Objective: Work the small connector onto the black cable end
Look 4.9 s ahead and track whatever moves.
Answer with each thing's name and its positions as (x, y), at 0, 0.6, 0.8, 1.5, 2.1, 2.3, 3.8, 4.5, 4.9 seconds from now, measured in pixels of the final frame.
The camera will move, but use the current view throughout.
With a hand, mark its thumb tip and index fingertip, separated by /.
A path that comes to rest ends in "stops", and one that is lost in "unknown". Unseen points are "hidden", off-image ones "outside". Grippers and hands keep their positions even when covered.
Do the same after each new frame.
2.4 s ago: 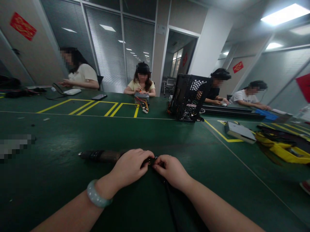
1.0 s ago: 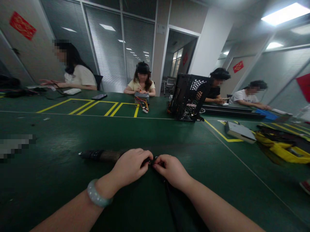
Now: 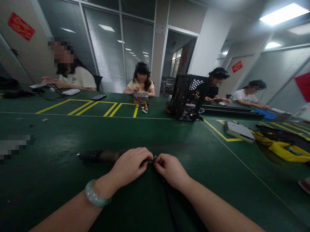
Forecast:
black cable with connector: (169, 197) (168, 196) (168, 196) (166, 195) (167, 198) (167, 199) (171, 210) (172, 212) (172, 212)
left hand: (145, 162)/(151, 161) (145, 164)/(151, 162) (145, 165)/(151, 163) (143, 165)/(151, 165) (148, 164)/(152, 165) (148, 164)/(152, 165) (148, 163)/(150, 162) (149, 163)/(149, 162) (149, 157)/(150, 158)

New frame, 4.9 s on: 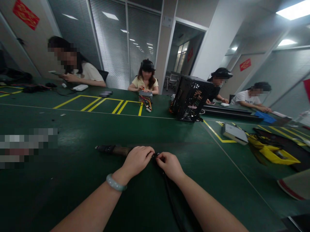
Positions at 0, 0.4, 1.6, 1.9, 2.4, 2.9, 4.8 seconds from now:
black electric screwdriver: (125, 151) (125, 151) (126, 151) (126, 151) (126, 151) (125, 152) (241, 167)
black cable with connector: (170, 195) (170, 195) (170, 194) (170, 194) (170, 194) (169, 193) (258, 206)
left hand: (153, 153)/(154, 154) (152, 153)/(154, 153) (153, 156)/(155, 153) (152, 157)/(155, 153) (152, 158)/(155, 153) (151, 157)/(156, 153) (155, 167)/(159, 159)
right hand: (158, 159)/(157, 161) (158, 159)/(158, 161) (158, 159)/(156, 160) (158, 159)/(156, 160) (158, 159)/(156, 159) (156, 159)/(156, 160) (265, 195)/(267, 201)

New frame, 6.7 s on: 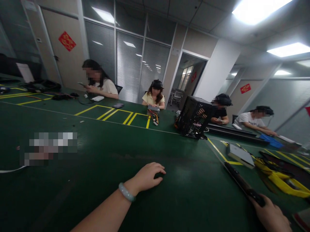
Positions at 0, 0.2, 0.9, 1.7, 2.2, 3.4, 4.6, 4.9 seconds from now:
black electric screwdriver: (242, 184) (224, 180) (140, 164) stops
black cable with connector: hidden hidden (177, 177) (178, 185) (178, 185) (174, 188) (178, 209) (174, 211)
left hand: (163, 180)/(167, 174) (163, 179)/(167, 172) (159, 166)/(166, 162) (160, 172)/(165, 164) (160, 170)/(164, 164) (160, 171)/(164, 165) (162, 170)/(164, 167) (162, 169)/(164, 167)

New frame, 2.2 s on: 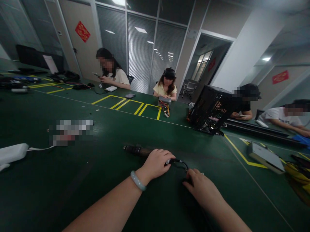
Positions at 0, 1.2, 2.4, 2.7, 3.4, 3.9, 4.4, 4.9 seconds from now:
black cable with connector: (189, 180) (185, 183) (189, 204) (184, 206) (186, 201) (187, 203) stops
right hand: (188, 182)/(188, 180) (183, 185)/(180, 176) (182, 167)/(180, 166) (181, 162)/(179, 162) (181, 166)/(178, 164) stops

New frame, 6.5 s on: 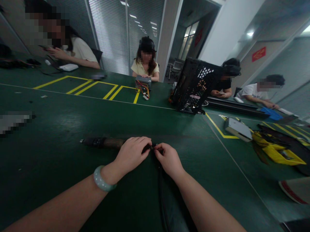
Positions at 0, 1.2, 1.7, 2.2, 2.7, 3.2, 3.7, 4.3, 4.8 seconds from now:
black cable with connector: (161, 191) (161, 190) (161, 190) (161, 191) (161, 191) (161, 190) (161, 191) (161, 190) (160, 182)

